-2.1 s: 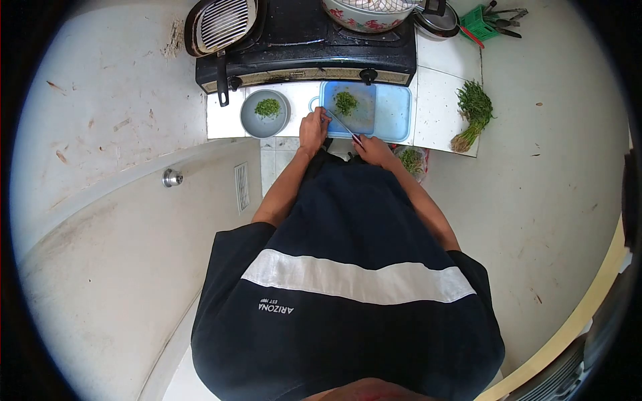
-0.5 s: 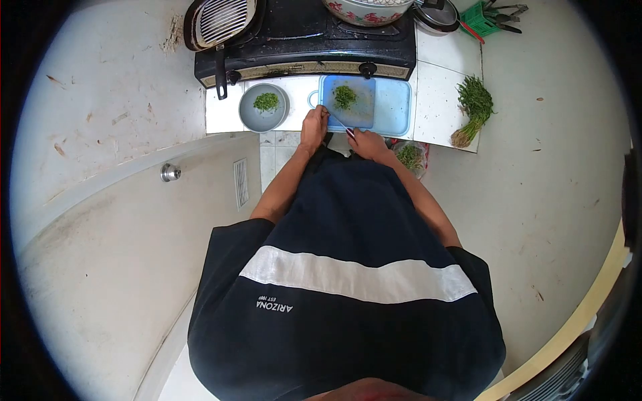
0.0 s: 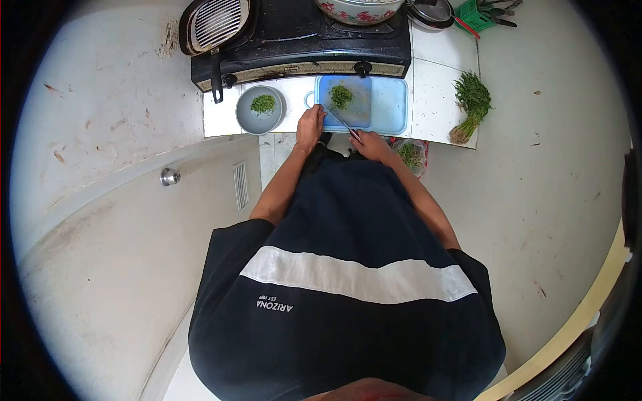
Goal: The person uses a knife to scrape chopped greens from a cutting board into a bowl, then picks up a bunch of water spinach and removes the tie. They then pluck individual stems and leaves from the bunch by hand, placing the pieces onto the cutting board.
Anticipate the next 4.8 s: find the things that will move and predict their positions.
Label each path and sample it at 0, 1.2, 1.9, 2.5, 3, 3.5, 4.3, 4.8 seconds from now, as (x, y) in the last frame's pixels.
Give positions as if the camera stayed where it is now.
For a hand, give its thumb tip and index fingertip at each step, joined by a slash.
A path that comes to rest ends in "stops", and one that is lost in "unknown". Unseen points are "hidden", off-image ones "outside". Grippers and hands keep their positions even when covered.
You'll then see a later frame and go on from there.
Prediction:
left hand: (322, 114)/(321, 110) (320, 114)/(315, 105) (324, 114)/(323, 107) (325, 120)/(323, 112) (320, 117)/(314, 106) (321, 123)/(315, 108) (312, 114)/(314, 112) (303, 111)/(307, 109)

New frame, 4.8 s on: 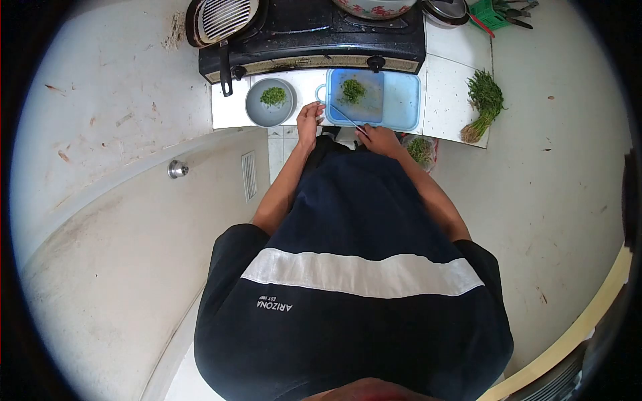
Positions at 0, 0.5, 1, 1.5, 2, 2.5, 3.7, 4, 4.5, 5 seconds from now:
blue plastic cutting board: (373, 98) (373, 98) (373, 98) (373, 98) (373, 98) (374, 99) (359, 135) (328, 140) (298, 126) (299, 128)
red-handled kitchen knife: (351, 121) (367, 109) (368, 113) (362, 121) (358, 116) (433, 127) (429, 127) (394, 121) (310, 109) (261, 148)
left hand: (314, 105)/(319, 103) (341, 106)/(346, 90) (346, 104)/(357, 86) (344, 106)/(356, 87) (345, 112)/(355, 84) (327, 103)/(325, 85) (314, 144)/(306, 141) (277, 155)/(273, 154) (238, 138)/(242, 136) (238, 133)/(243, 131)
right hand: (357, 134)/(367, 133) (370, 120)/(378, 121) (369, 131)/(376, 130) (359, 138)/(366, 139) (363, 124)/(351, 139) (408, 130)/(411, 135) (411, 150)/(417, 146) (381, 148)/(386, 141) (322, 121)/(330, 116) (272, 151)/(279, 146)

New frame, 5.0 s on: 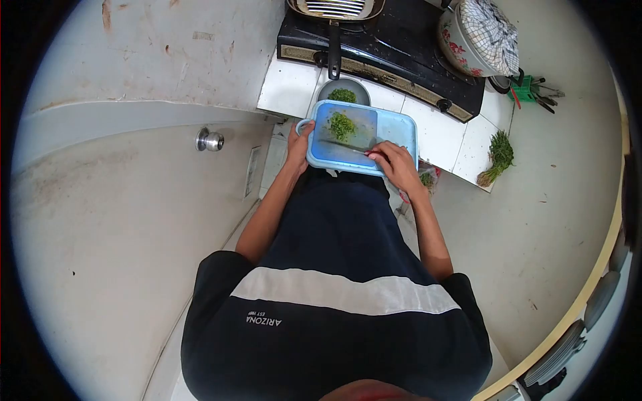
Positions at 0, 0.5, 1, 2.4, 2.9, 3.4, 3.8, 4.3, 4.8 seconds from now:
red-handled kitchen knife: (356, 148) (356, 128) (359, 104) (356, 123) (352, 131) (353, 102) (381, 105) (410, 122) (410, 117)
right hand: (373, 156)/(376, 153) (375, 133)/(377, 129) (376, 108)/(380, 107) (369, 134)/(377, 135) (371, 134)/(379, 132) (360, 108)/(372, 100) (393, 112)/(404, 114) (421, 127)/(428, 128) (421, 122)/(429, 124)

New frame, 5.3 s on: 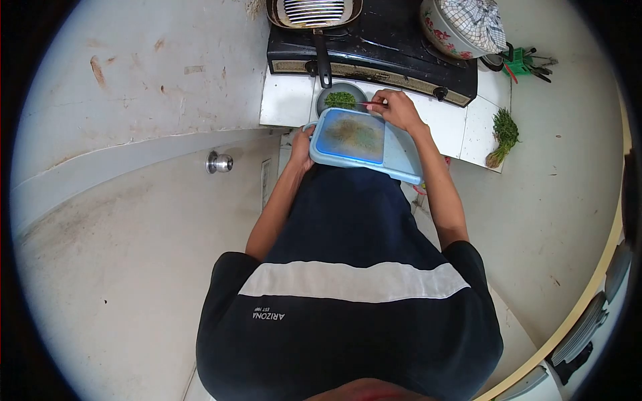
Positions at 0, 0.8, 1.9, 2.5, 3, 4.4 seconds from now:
red-handled kitchen knife: (361, 103) (360, 107) (367, 107) (366, 99) (373, 99) (377, 100)
right hand: (368, 109)/(377, 106) (372, 110)/(380, 109) (378, 110)/(386, 107) (378, 106)/(387, 105) (386, 105)/(392, 104) (387, 105)/(391, 104)

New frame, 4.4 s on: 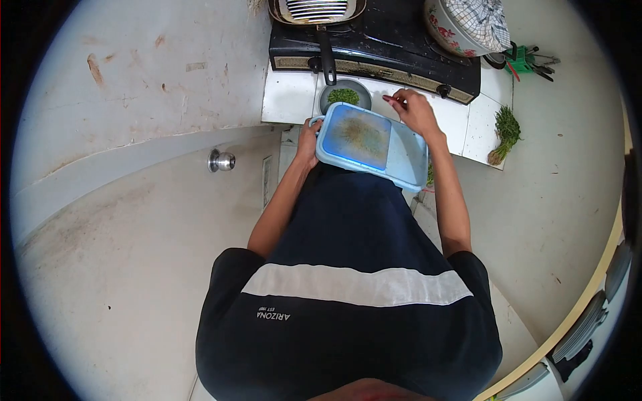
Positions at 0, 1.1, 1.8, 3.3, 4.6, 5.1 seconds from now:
blue plastic cutting board: (373, 146) (370, 144) (369, 145) (372, 150) (369, 139) (418, 142)
red-handled kitchen knife: (381, 97) (364, 110) (369, 116) (374, 101) (392, 128) (473, 150)
left hand: (319, 120)/(324, 118) (317, 119)/(321, 117) (315, 121)/(318, 118) (317, 126)/(322, 124) (313, 126)/(314, 119) (367, 119)/(368, 113)
right hand: (392, 103)/(396, 101) (382, 118)/(385, 114) (385, 119)/(379, 117) (394, 111)/(389, 103) (406, 147)/(404, 136) (460, 161)/(464, 164)

